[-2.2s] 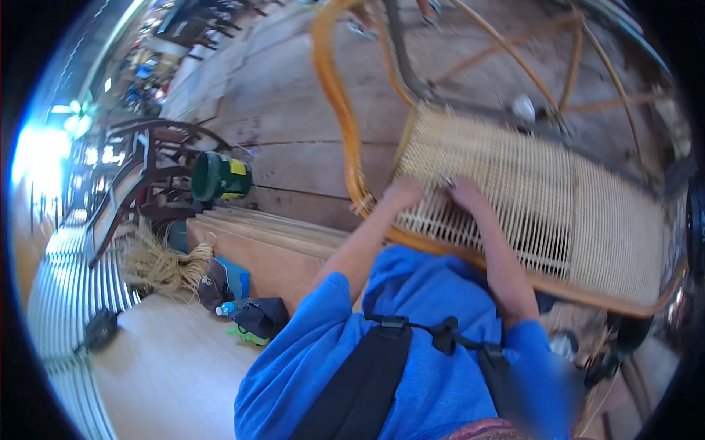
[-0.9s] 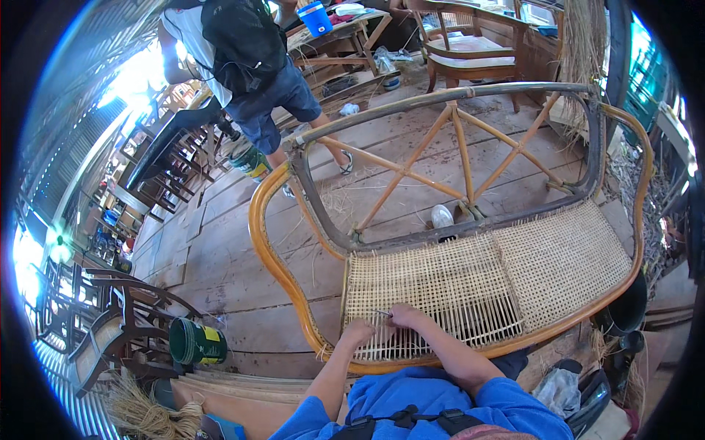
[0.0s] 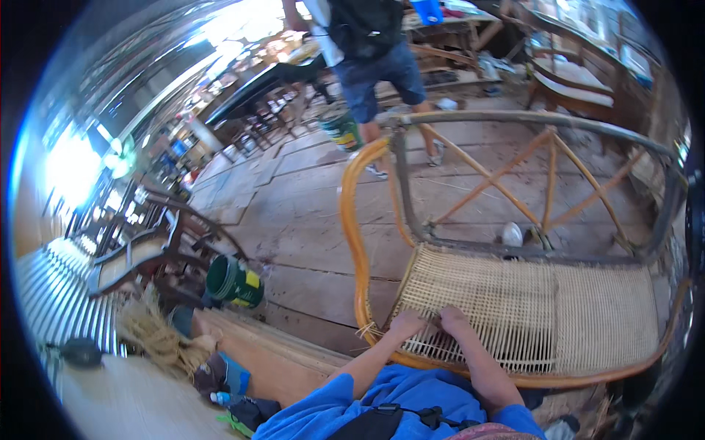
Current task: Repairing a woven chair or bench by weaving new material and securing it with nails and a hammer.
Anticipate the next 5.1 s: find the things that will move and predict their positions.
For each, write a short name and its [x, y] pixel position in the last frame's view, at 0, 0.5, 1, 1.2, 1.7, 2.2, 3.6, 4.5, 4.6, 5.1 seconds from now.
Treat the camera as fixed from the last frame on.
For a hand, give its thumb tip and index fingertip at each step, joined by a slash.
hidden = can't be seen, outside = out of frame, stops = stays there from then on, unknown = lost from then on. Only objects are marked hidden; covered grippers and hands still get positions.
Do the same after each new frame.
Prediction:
left hand: [424, 321]/[419, 325] [418, 318]/[414, 321] [416, 319]/[412, 321] [417, 318]/[411, 321] [411, 315]/[408, 312] [410, 318]/[407, 316] [411, 325]/[408, 327] [406, 321]/[404, 324] [407, 320]/[405, 323] [402, 322]/[398, 325]

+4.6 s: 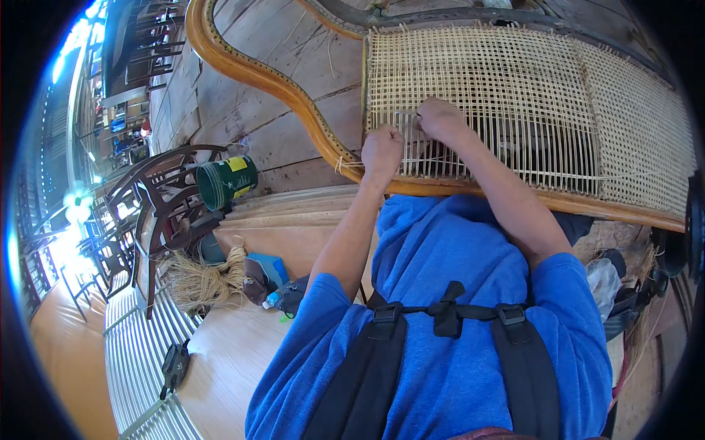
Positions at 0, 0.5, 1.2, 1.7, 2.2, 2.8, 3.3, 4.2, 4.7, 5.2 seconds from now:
small knife with dark wrapped handle: [418, 117] [419, 119] [414, 124] [417, 116] [414, 113] [609, 143] [426, 119] [421, 105] [391, 109] [373, 118]
left hand: [394, 134]/[394, 137] [390, 137]/[387, 141] [385, 130]/[378, 135] [387, 122]/[379, 130] [381, 131]/[383, 126] [380, 128]/[381, 128] [377, 128]/[375, 130] [374, 121]/[372, 122] [372, 126]/[373, 124] [363, 130]/[363, 131]
right hand: [427, 120]/[428, 117] [425, 126]/[425, 123] [418, 128]/[420, 122] [422, 123]/[422, 121] [418, 116]/[422, 116] [605, 102]/[581, 84] [427, 131]/[420, 123] [421, 112]/[425, 110] [386, 120]/[391, 121] [381, 123]/[382, 124]

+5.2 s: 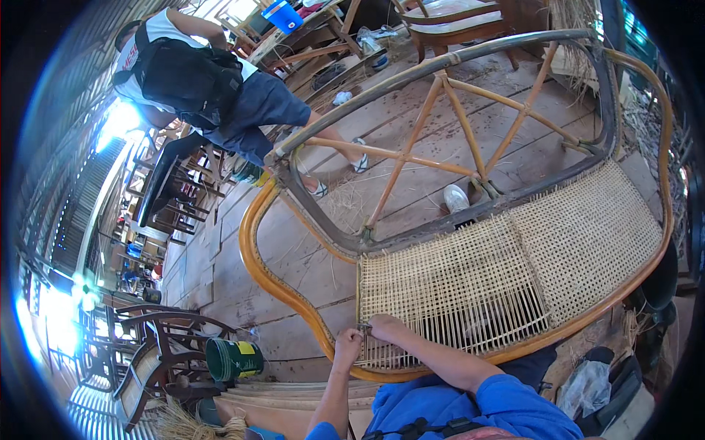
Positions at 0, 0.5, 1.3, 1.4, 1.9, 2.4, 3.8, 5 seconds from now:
small knife with dark wrapped handle: [367, 326] [370, 324] [379, 318] [386, 312] [380, 330] stops
left hand: [360, 335]/[360, 336] [362, 339]/[361, 338] [369, 341]/[366, 332] [371, 336]/[368, 328] [376, 343]/[376, 335] [373, 340]/[373, 334] [366, 336]/[362, 335] [367, 337]/[362, 335]
right hand: [373, 329]/[374, 329] [376, 330]/[379, 328] [386, 325]/[388, 326] [386, 323]/[391, 323] [389, 333]/[390, 331] [386, 332]/[388, 331] [379, 331]/[382, 328] [380, 330]/[380, 329]

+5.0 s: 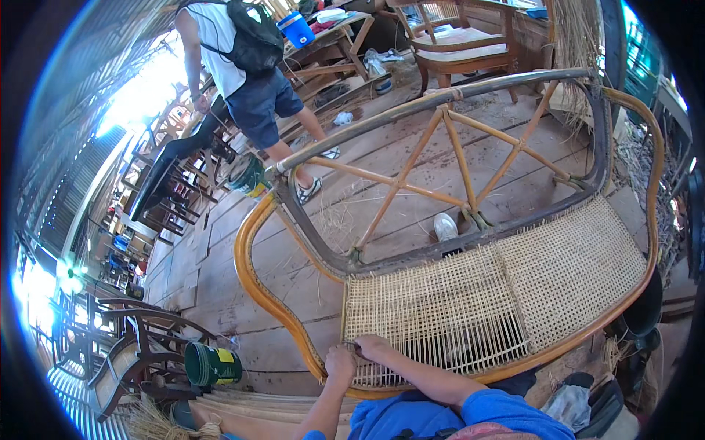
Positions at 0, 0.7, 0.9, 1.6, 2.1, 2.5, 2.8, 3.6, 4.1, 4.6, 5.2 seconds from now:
small knife with dark wrapped handle: [355, 345] [355, 345] [354, 344] [354, 345] [354, 344] [356, 345] [353, 343] [363, 330] [355, 340] [325, 345] [333, 350]
left hand: [346, 354]/[341, 352] [345, 356]/[340, 354] [346, 355]/[340, 354] [344, 352]/[341, 348] [346, 350]/[343, 345] [351, 351]/[352, 351] [347, 354]/[344, 349] [346, 347]/[338, 339] [358, 350]/[348, 336] [323, 350]/[321, 354] [332, 351]/[331, 354]
right hand: [360, 348]/[359, 347] [362, 349]/[359, 347] [362, 348]/[359, 347] [361, 348]/[359, 348] [361, 348]/[359, 347] [359, 350]/[360, 349] [361, 352]/[361, 350] [357, 337]/[366, 342] [357, 331]/[355, 334] [375, 343]/[377, 340] [362, 352]/[363, 349]

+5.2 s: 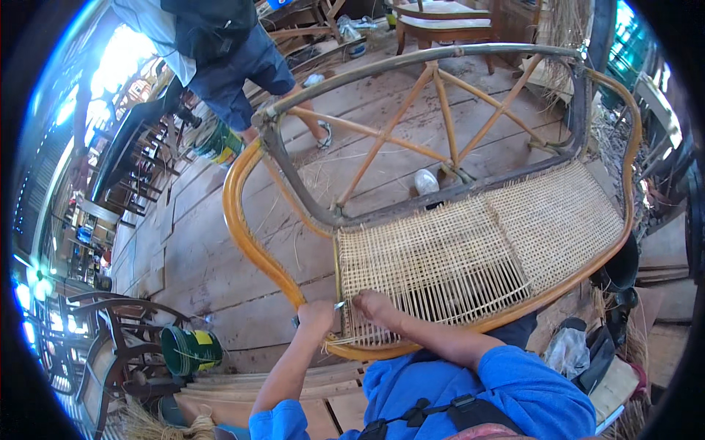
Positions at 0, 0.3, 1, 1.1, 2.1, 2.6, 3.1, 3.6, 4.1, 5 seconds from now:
small knife with dark wrapped handle: [328, 309] [318, 313] [310, 303] [308, 305] [335, 322] [342, 292] [409, 287] [388, 290] [376, 292] [439, 286]
left hand: [329, 310]/[327, 313] [330, 302]/[329, 301] [339, 303]/[334, 303] [339, 306]/[334, 306] [336, 323]/[332, 329] [341, 301]/[338, 302] [339, 307]/[327, 301] [338, 307]/[337, 309] stops
right hand: [359, 308]/[360, 305] [359, 311]/[358, 307] [361, 306]/[360, 302] [362, 306]/[360, 302] [359, 306]/[357, 304] [365, 296]/[367, 294] [412, 296]/[420, 302] [394, 291]/[403, 294] [386, 292]/[391, 297] [440, 275]/[453, 278]

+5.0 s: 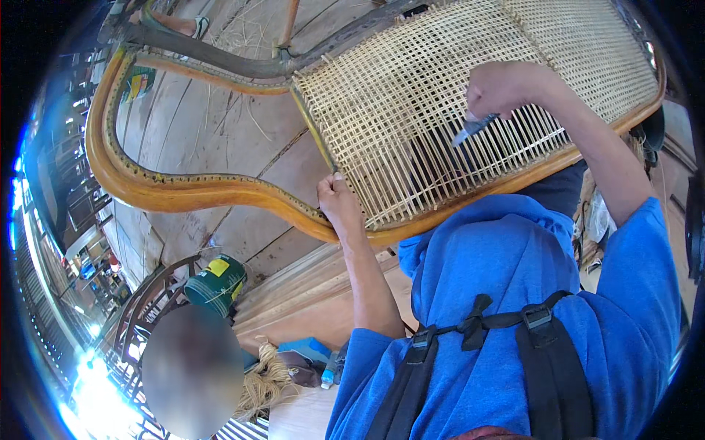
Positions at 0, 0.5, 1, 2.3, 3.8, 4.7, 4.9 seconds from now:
small knife with dark wrapped handle: [474, 126] [445, 137] [463, 118] [341, 114] [358, 117] [338, 127] [348, 124]
hammer with black grip: hidden hidden hidden [531, 164] [482, 154] [465, 159] [465, 158]
left hand: [336, 175]/[339, 181] [424, 169]/[419, 150] [460, 137]/[466, 136] [355, 106]/[325, 91] [363, 94]/[362, 105] [346, 105]/[345, 115] [360, 101]/[357, 111]
right hand: [472, 111]/[492, 113] [455, 148]/[455, 137] [583, 175]/[576, 173] [554, 199]/[557, 188] [484, 164]/[490, 155] [464, 170]/[468, 160] [465, 167]/[465, 158]

